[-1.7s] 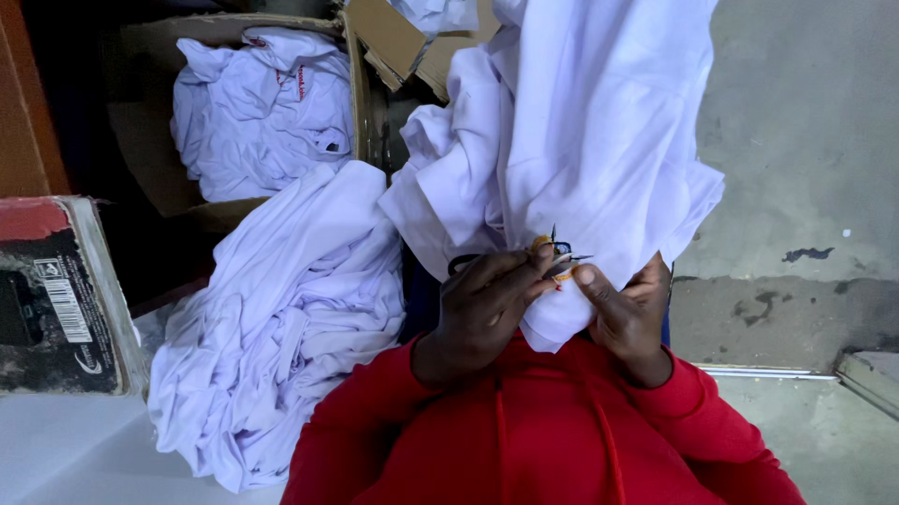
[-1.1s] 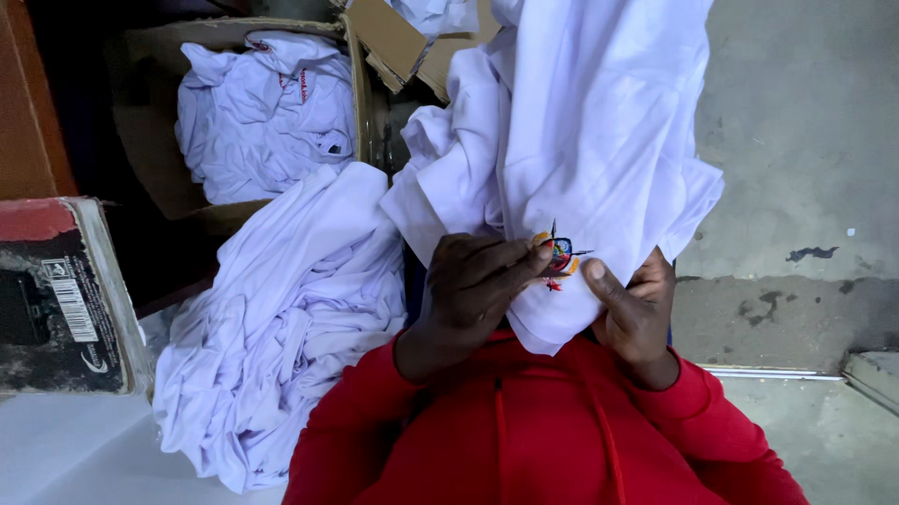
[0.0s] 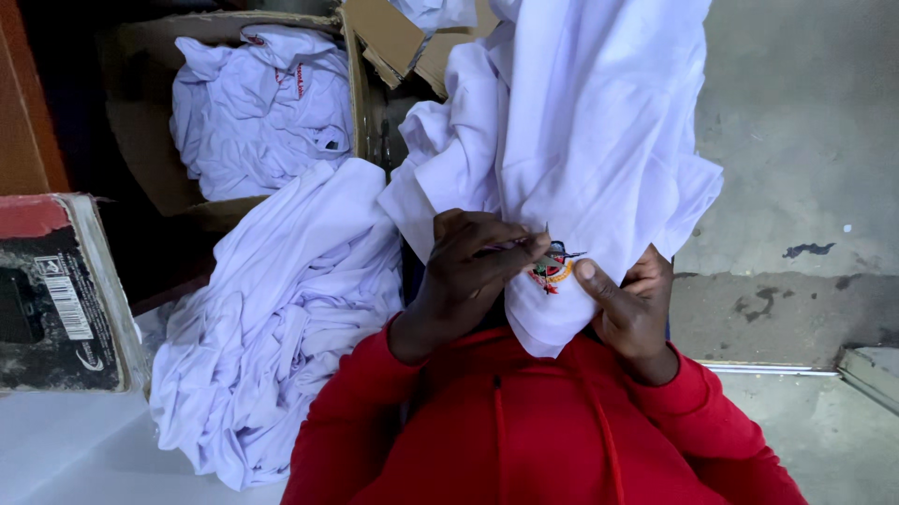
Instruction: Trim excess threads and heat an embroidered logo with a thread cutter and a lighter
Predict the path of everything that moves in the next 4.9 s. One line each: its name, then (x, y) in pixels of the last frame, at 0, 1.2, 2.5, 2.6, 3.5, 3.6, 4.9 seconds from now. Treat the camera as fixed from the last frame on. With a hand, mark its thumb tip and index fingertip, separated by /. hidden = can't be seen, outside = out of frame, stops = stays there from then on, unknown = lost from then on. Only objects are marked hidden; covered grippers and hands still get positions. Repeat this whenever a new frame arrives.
small thread cutter: (537, 260) (406, 264) (535, 249) (508, 231) (530, 283) stops
left hand: (530, 261)/(543, 248) (451, 210)/(430, 164) (539, 261)/(535, 221) (511, 251)/(502, 206) (524, 293)/(532, 265) (523, 292)/(535, 269) (524, 296)/(535, 283)
right hand: (584, 257)/(594, 259) (616, 250)/(598, 230) (594, 260)/(591, 246) (601, 258)/(597, 238) (606, 249)/(602, 234) (599, 250)/(597, 236) (603, 254)/(604, 243)

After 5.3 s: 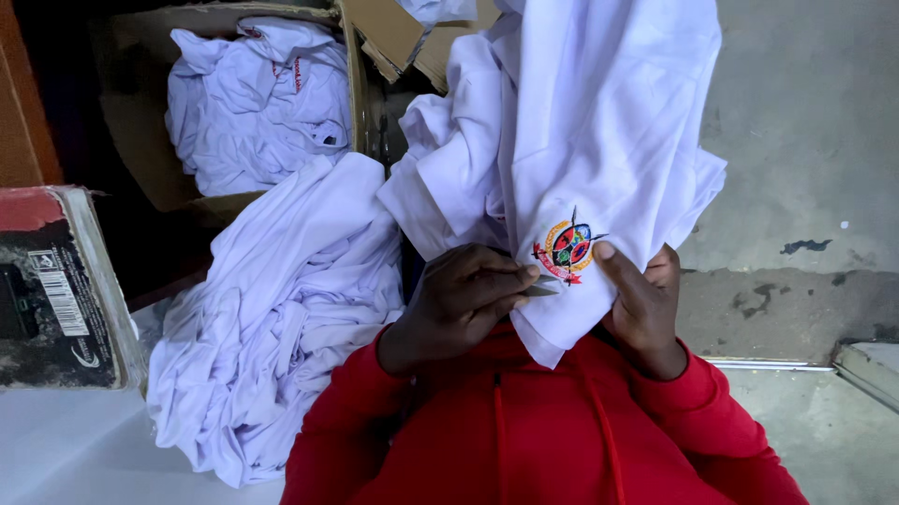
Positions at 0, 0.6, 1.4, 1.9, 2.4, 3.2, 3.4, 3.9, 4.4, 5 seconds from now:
left hand: (524, 293)/(535, 279) (516, 285)/(527, 277) (520, 287)/(531, 271) (520, 283)/(536, 275) (516, 288)/(532, 277) (523, 284)/(534, 263) (526, 289)/(537, 271) (523, 284)/(536, 276) (520, 283)/(533, 271) (525, 274)/(540, 270)
right hand: (596, 240)/(595, 230) (578, 255)/(579, 242) (572, 255)/(573, 254) (570, 253)/(569, 252) (568, 254)/(571, 252) (577, 244)/(578, 250) (578, 241)/(580, 249) (577, 243)/(580, 249) (579, 245)/(581, 250) (573, 242)/(570, 245)

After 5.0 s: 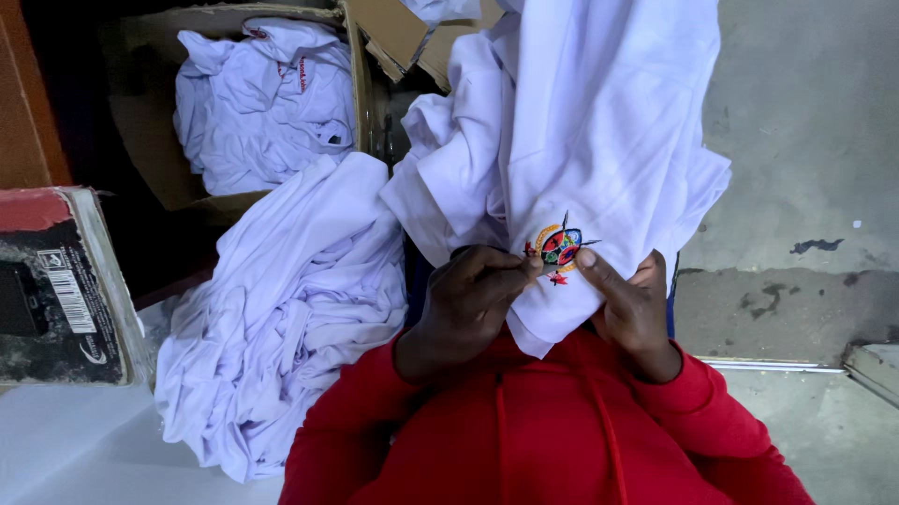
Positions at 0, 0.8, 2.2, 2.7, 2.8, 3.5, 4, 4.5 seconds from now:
small thread cutter: (537, 271) (530, 278) (542, 269) (534, 273) (526, 293) (465, 248) (526, 245) (549, 259)
left hand: (525, 273)/(540, 270) (518, 281)/(531, 274) (529, 277)/(540, 266) (533, 280)/(540, 253) (550, 332)/(558, 259) (482, 204)/(448, 149) (539, 263)/(529, 187) (543, 270)/(558, 232)
right hand: (572, 242)/(570, 244) (585, 248)/(583, 249) (580, 249)/(580, 260) (580, 254)/(581, 256) (589, 260)/(586, 250) (630, 252)/(606, 223) (604, 256)/(593, 242) (603, 262)/(595, 263)

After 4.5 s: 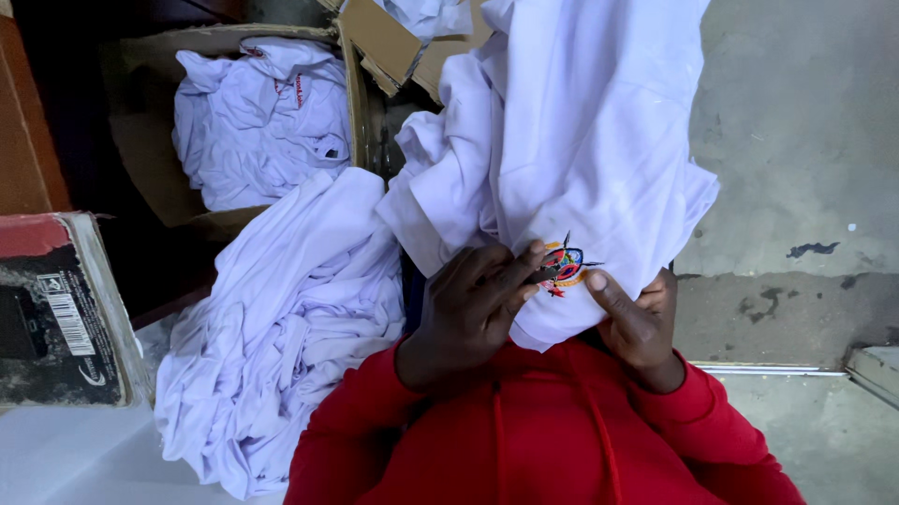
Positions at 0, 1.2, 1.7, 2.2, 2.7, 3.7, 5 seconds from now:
left hand: (533, 284)/(545, 248) (542, 282)/(551, 248) (530, 277)/(542, 244) (532, 277)/(540, 246) (526, 282)/(542, 258) (539, 285)/(552, 264) (538, 316)/(531, 240)

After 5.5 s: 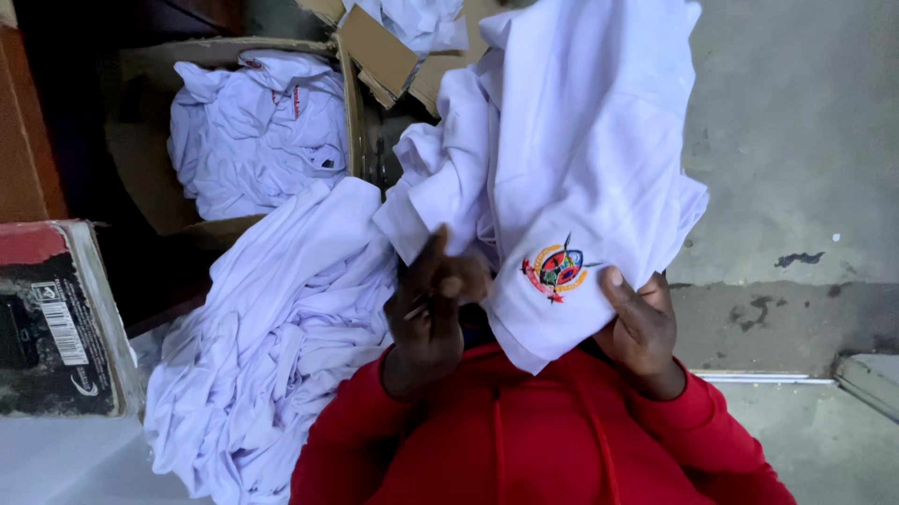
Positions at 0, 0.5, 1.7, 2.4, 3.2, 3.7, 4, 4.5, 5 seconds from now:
small thread cutter: (419, 309) (527, 298) (528, 289) (529, 291) (528, 287) (531, 287) (532, 291) (534, 289) (527, 283)
left hand: (461, 284)/(451, 230) (530, 311)/(528, 277) (522, 300)/(527, 268) (522, 302)/(531, 276) (518, 294)/(527, 271) (523, 298)/(527, 269) (528, 302)/(535, 273) (522, 299)/(530, 284) (523, 295)/(540, 270)
right hand: (609, 263)/(590, 245) (575, 268)/(578, 260) (588, 266)/(579, 259) (590, 263)/(579, 248) (590, 262)/(580, 252) (585, 263)/(578, 257) (579, 264)/(577, 258) (581, 262)/(582, 263) (571, 271)/(570, 276)

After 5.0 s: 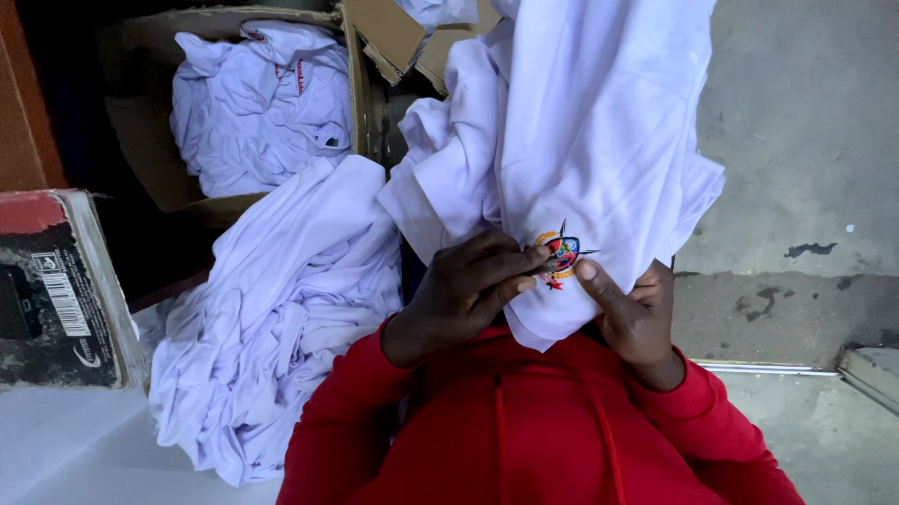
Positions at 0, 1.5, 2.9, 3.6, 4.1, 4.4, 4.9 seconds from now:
small thread cutter: (538, 267) (545, 279) (552, 255) (555, 265) (555, 257) (555, 256) (547, 264)
left hand: (533, 278)/(552, 253) (536, 289)/(549, 262) (549, 266)/(559, 234) (555, 274)/(565, 246) (545, 263)/(559, 253) (541, 266)/(558, 251) (538, 275)/(551, 246)
right hand: (582, 256)/(581, 261) (591, 253)/(591, 260) (597, 252)/(599, 254) (602, 258)/(598, 260) (602, 252)/(595, 261) (601, 252)/(596, 261) (607, 262)/(603, 267)

